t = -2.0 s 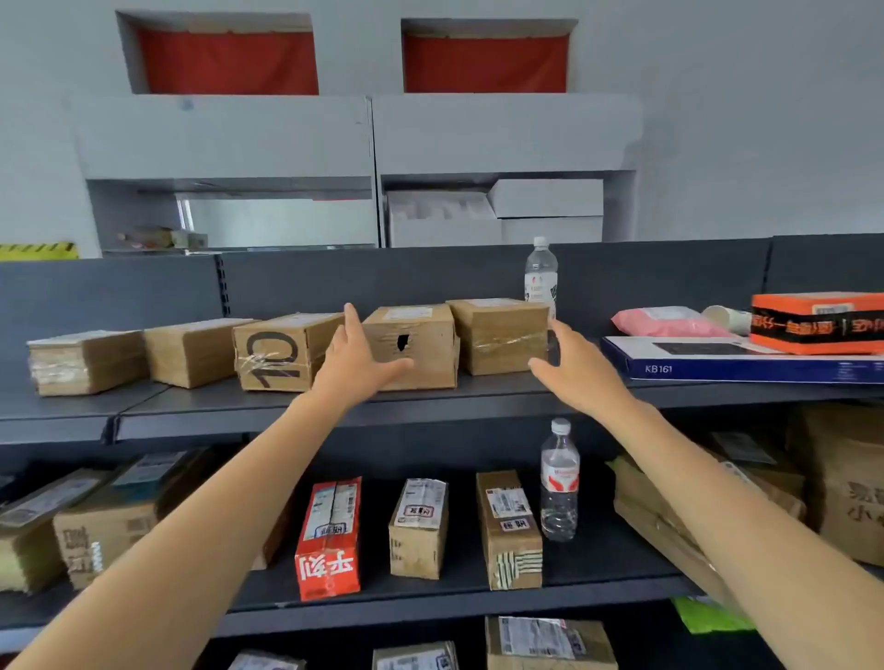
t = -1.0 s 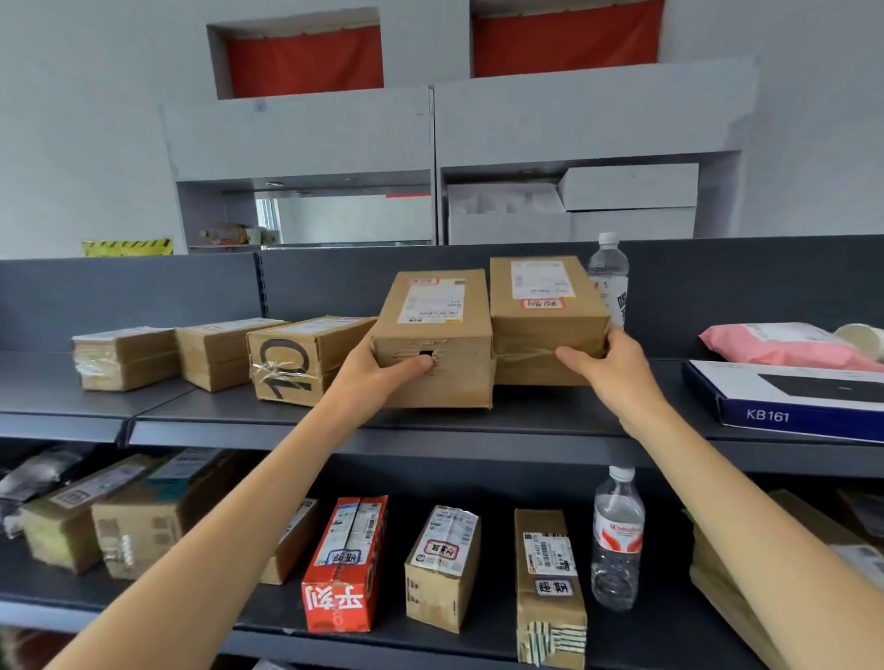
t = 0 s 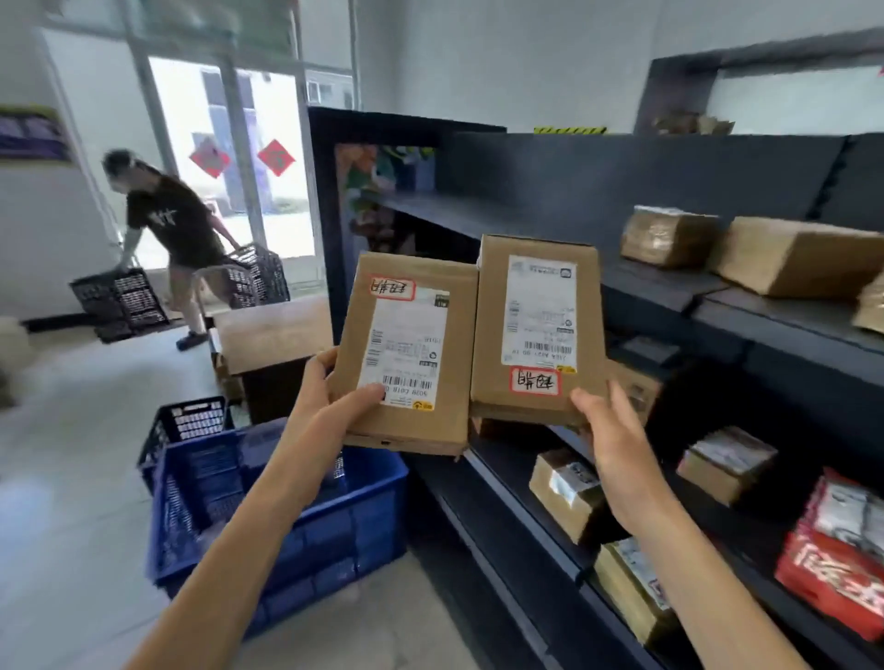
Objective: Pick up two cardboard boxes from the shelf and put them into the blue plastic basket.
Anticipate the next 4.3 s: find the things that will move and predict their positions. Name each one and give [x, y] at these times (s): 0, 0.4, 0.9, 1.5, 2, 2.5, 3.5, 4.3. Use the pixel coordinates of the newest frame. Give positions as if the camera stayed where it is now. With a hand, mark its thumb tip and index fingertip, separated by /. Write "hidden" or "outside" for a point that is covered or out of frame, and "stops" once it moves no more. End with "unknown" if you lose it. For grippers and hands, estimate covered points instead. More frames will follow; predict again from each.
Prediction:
brown cardboard box with torn hole: [407, 349] [265, 437] [279, 420] [276, 430] [295, 432] [307, 469] [319, 494] [321, 485]
brown taped cardboard box: [539, 332] [368, 414] [350, 393] [327, 402] [334, 411] [339, 449] [349, 479] [347, 471]
left hand: [385, 385]/[358, 348] [239, 469]/[232, 437] [265, 434]/[251, 421] [267, 437]/[255, 435] [288, 432]/[279, 432] [300, 468]/[295, 467] [323, 504]/[314, 497] [332, 496]/[327, 487]
right hand: [574, 387]/[568, 356] [381, 441]/[391, 417] [361, 405]/[368, 392] [339, 407]/[340, 400] [342, 411]/[348, 412] [349, 453]/[350, 449] [353, 501]/[353, 486] [350, 491]/[349, 481]

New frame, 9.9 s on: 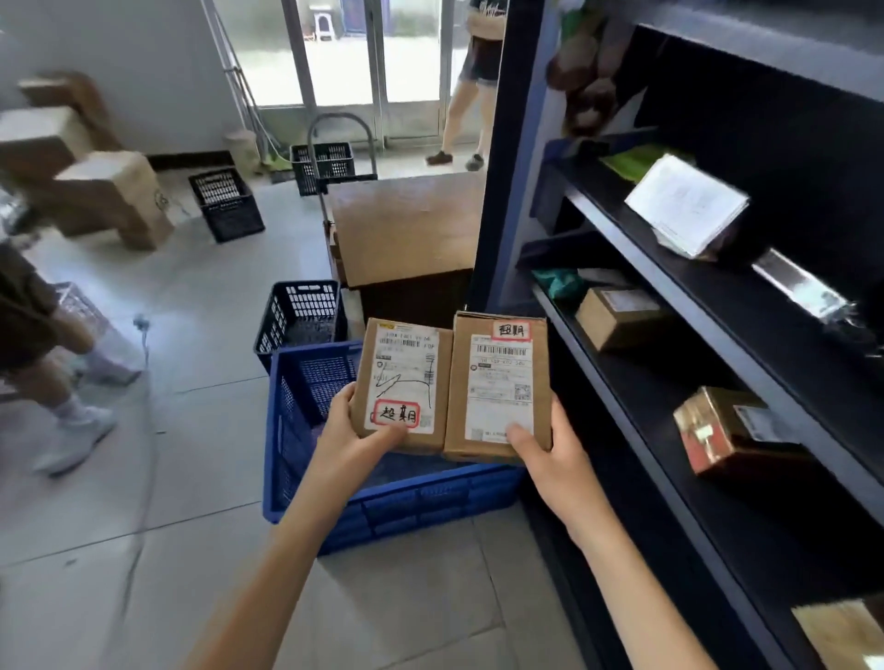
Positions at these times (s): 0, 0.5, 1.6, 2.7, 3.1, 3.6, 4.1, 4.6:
small cardboard box with scribbled label: [403, 383] [392, 339] [384, 416] [381, 407] [379, 397] [379, 397] [379, 397] hidden
cardboard box marked 10: [499, 387] [444, 340] [409, 414] [404, 406] [402, 397] [402, 397] [402, 397] hidden
left hand: [406, 424]/[373, 379] [397, 363]/[364, 356] [386, 436]/[371, 436] [393, 442]/[388, 425] [394, 437]/[388, 422] [409, 378]/[398, 358] [479, 287]/[485, 250] [631, 264]/[675, 211]
right hand: [509, 425]/[522, 378] [454, 359]/[458, 341] [418, 423]/[419, 421] [405, 439]/[406, 425] [404, 429]/[405, 415] [416, 369]/[420, 350] [500, 286]/[523, 260] [678, 253]/[755, 212]

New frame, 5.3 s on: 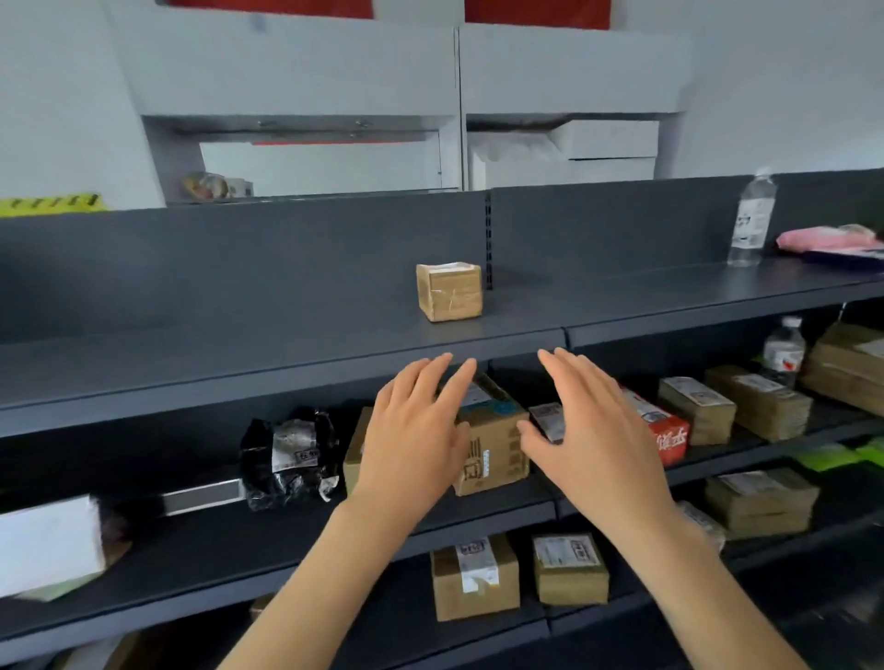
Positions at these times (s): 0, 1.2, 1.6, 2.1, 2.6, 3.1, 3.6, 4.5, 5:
small taped cardboard box with white label: [449, 292] [437, 295] [568, 285] [766, 394] [757, 423] [753, 412] [654, 466] outside outside
long narrow cardboard box with striped tape: [758, 401] [758, 401] [758, 401] [758, 401] [758, 401] [783, 381] [709, 418] outside outside
left hand: [458, 434]/[463, 366] [467, 297]/[443, 265] [625, 309]/[607, 253] [809, 418]/[813, 365] [806, 447]/[794, 400] [798, 441]/[798, 393] [712, 508]/[706, 448] outside outside
right hand: [518, 425]/[543, 347] [583, 335]/[588, 286] [685, 381]/[693, 335] [817, 405]/[816, 367] [794, 421]/[793, 379] [810, 412]/[811, 374] [763, 466]/[750, 406] outside outside

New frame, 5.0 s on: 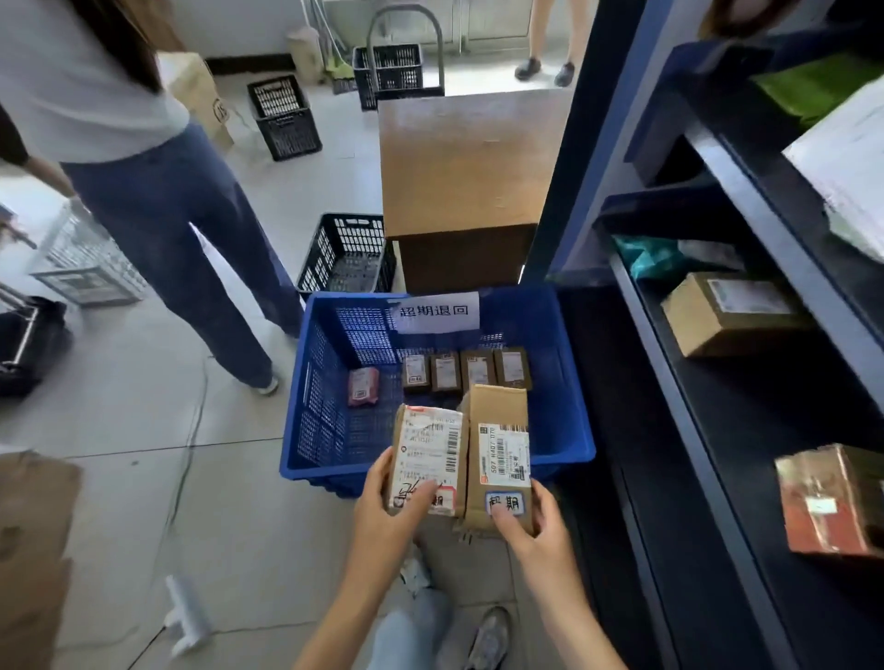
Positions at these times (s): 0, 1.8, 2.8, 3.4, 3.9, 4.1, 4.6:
small taped cardboard box with white label: [428, 460] [385, 375] stops
long narrow cardboard box with striped tape: [497, 457] [519, 417] [523, 410] stops
left hand: [435, 482]/[400, 444] [387, 380]/[374, 378] [423, 380]/[413, 366] [505, 268]/[516, 236] [694, 382]/[766, 327] outside unknown
right hand: [491, 507]/[511, 474] [519, 433]/[527, 417] [487, 390]/[495, 373] [532, 273]/[551, 246] [735, 382]/[839, 352] outside unknown

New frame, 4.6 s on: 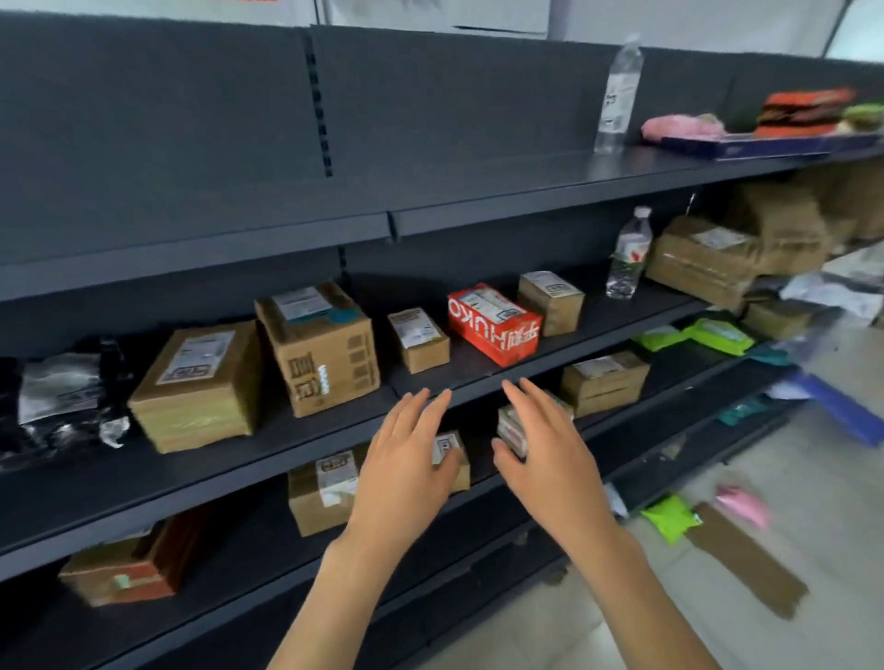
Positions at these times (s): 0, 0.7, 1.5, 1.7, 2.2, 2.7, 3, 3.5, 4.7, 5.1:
red printed cardboard box: [493, 323] [493, 323] [515, 305] [505, 315] [524, 549] outside outside hidden outside outside
small cardboard box with label-covered top: [550, 301] [550, 301] [544, 296] [532, 301] [503, 462] outside outside outside outside outside
left hand: [459, 441]/[443, 378] [525, 323]/[491, 302] [541, 311]/[524, 295] [546, 322]/[512, 310] [588, 526]/[562, 535] outside outside unknown
right hand: [494, 437]/[506, 375] [560, 337]/[563, 306] [560, 288]/[549, 285] [557, 299]/[543, 287] [548, 451]/[509, 427] outside outside outside outside outside

